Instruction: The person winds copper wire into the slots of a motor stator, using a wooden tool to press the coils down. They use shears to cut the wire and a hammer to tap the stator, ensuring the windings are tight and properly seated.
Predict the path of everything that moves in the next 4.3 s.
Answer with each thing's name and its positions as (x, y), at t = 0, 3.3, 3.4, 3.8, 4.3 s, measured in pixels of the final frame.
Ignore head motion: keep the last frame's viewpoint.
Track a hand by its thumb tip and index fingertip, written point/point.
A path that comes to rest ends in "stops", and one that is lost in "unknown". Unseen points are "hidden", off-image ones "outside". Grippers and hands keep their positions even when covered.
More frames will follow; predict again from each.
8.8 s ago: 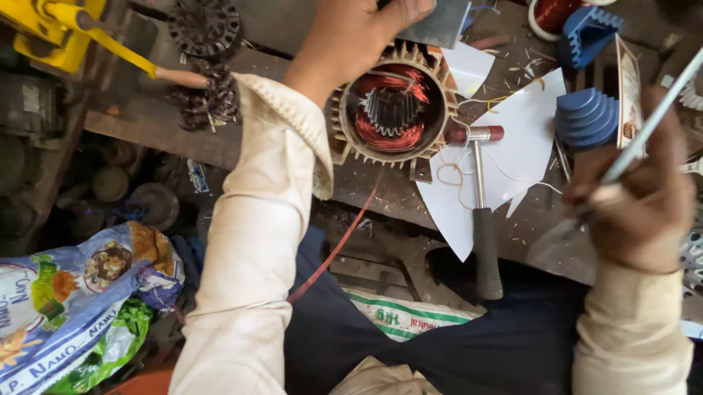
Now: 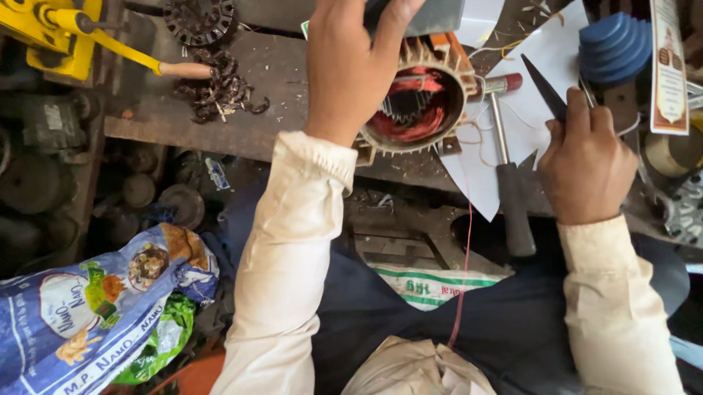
orange motor stator with copper windings: (412, 93) hidden (408, 82) (397, 75) (393, 85)
large metal shears: (566, 112) (588, 128) (594, 114) (591, 125) (585, 137)
right hand: (552, 126)/(572, 93) (573, 127)/(588, 100) (581, 116)/(599, 90) (549, 101)/(557, 85) (488, 111)/(499, 108)

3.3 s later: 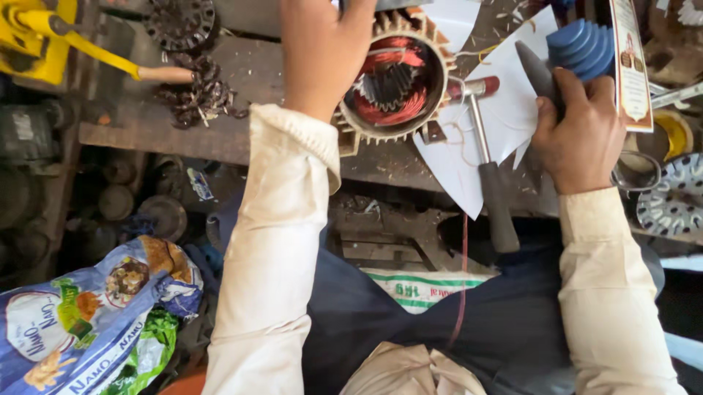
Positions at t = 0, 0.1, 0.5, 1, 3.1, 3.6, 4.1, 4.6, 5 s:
orange motor stator with copper windings: hidden (387, 69) (376, 61) (373, 69) (330, 54) (333, 98) (329, 110) stops
large metal shears: (560, 108) (567, 93) (569, 100) (559, 118) stops
white binding string: (464, 55) (464, 55) (464, 55) (446, 44) (677, 302) (582, 284) (615, 283) (514, 288) (586, 314)
copper wire lacing needle: (464, 274) (464, 274) (464, 274) (464, 274) (464, 274) (464, 274) (464, 274) (477, 299) (487, 319)
right hand: (546, 105)/(559, 78) (553, 95)/(567, 68) (522, 81)/(528, 65) (466, 94)/(476, 91) (600, 236)/(609, 231) (434, 279)/(429, 268) (554, 221)/(538, 208) (569, 279)/(554, 262) (540, 332)/(527, 305)

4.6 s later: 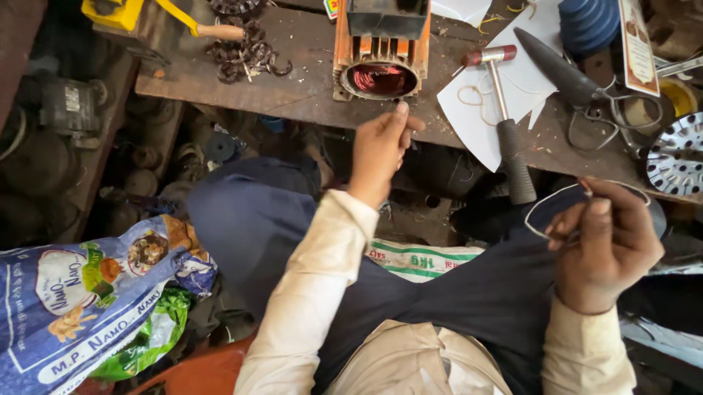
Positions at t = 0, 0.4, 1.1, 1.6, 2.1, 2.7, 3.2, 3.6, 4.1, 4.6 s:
white binding string: (549, 197) (614, 201) (590, 171) (552, 146) (502, 151) (444, 150) (405, 149) (411, 149) (410, 144) (402, 114)
copper wire lacing needle: (490, 193) (514, 211) (431, 151) (435, 153) hidden hidden hidden hidden hidden hidden
left hand: (402, 110)/(417, 132) (540, 213)/(536, 231) (425, 148)/(411, 144) (354, 112)/(350, 121) (381, 120)/(379, 120) (386, 117)/(378, 111) (399, 111)/(393, 104) (398, 102)/(392, 94) (404, 97)/(391, 97) (390, 258)/(385, 249)
right hand: (600, 199)/(585, 191) (570, 250)/(557, 230) (441, 157)/(441, 145) (445, 127)/(446, 105) (413, 96)/(411, 88) (417, 98)/(417, 92) (422, 98)/(424, 103) (418, 95)/(421, 100) (417, 90)/(421, 98) (408, 144)/(405, 137)

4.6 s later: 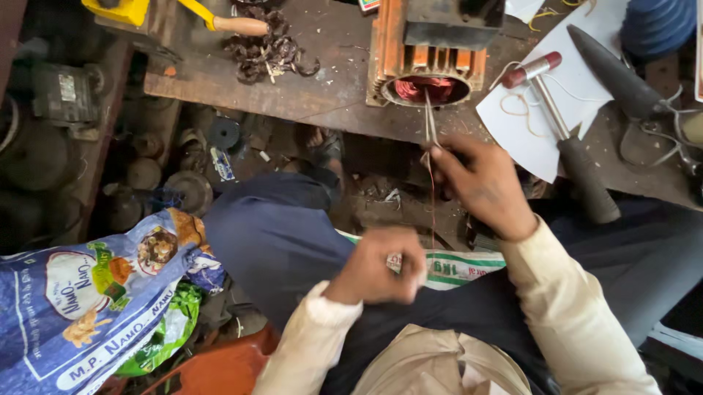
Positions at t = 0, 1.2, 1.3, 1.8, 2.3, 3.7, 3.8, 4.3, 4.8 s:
white binding string: (429, 123) (418, 166) (419, 165) (439, 171) (439, 173) (434, 122) (430, 120) (420, 150) (423, 182)
copper wire lacing needle: hidden hidden hidden hidden hidden (458, 151) (448, 153) (441, 162) (438, 187)
left hand: (418, 282)/(414, 273) (341, 329)/(354, 333) (338, 284)/(352, 281) (396, 114)/(387, 111) (402, 180)/(407, 174) (438, 156)/(450, 139) (435, 158)/(442, 146) (422, 150)/(430, 141) (408, 159)/(415, 153)
right hand: (437, 157)/(431, 147) (429, 236)/(411, 220) (428, 234)/(413, 217) (479, 284)/(455, 253) (504, 324)/(471, 289) (455, 153)/(454, 199) (463, 151)/(453, 167) (457, 179)/(452, 174) (462, 220)/(447, 214)

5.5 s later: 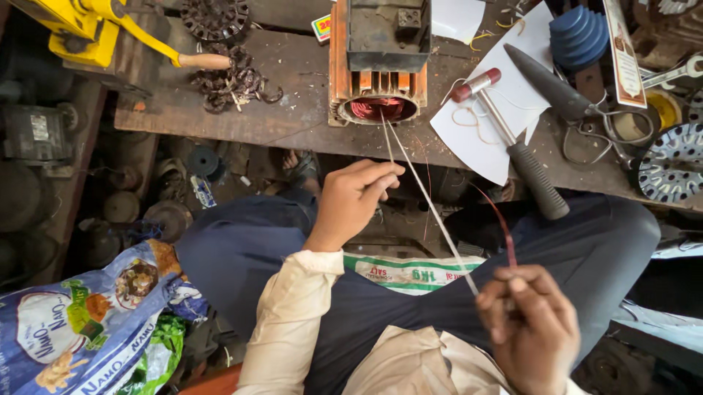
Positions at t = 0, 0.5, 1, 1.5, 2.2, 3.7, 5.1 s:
white binding string: (428, 203) (484, 187) (364, 190) (376, 136) (370, 140) (380, 139) (389, 152)
copper wire lacing needle: (503, 225) (442, 189) (390, 159) hidden hidden hidden (406, 235)
left hand: (389, 178)/(396, 166) (366, 146)/(377, 138) (360, 134)/(362, 122) (367, 146)/(371, 132) (363, 138)/(363, 130) (365, 138)/(368, 126) (369, 148)/(367, 138)
right hand: (523, 284)/(502, 275) (624, 234)/(604, 219) (407, 167)/(396, 177) (393, 167)/(394, 141) (405, 127)/(403, 103) (395, 119)/(400, 112) (465, 284)/(453, 289)

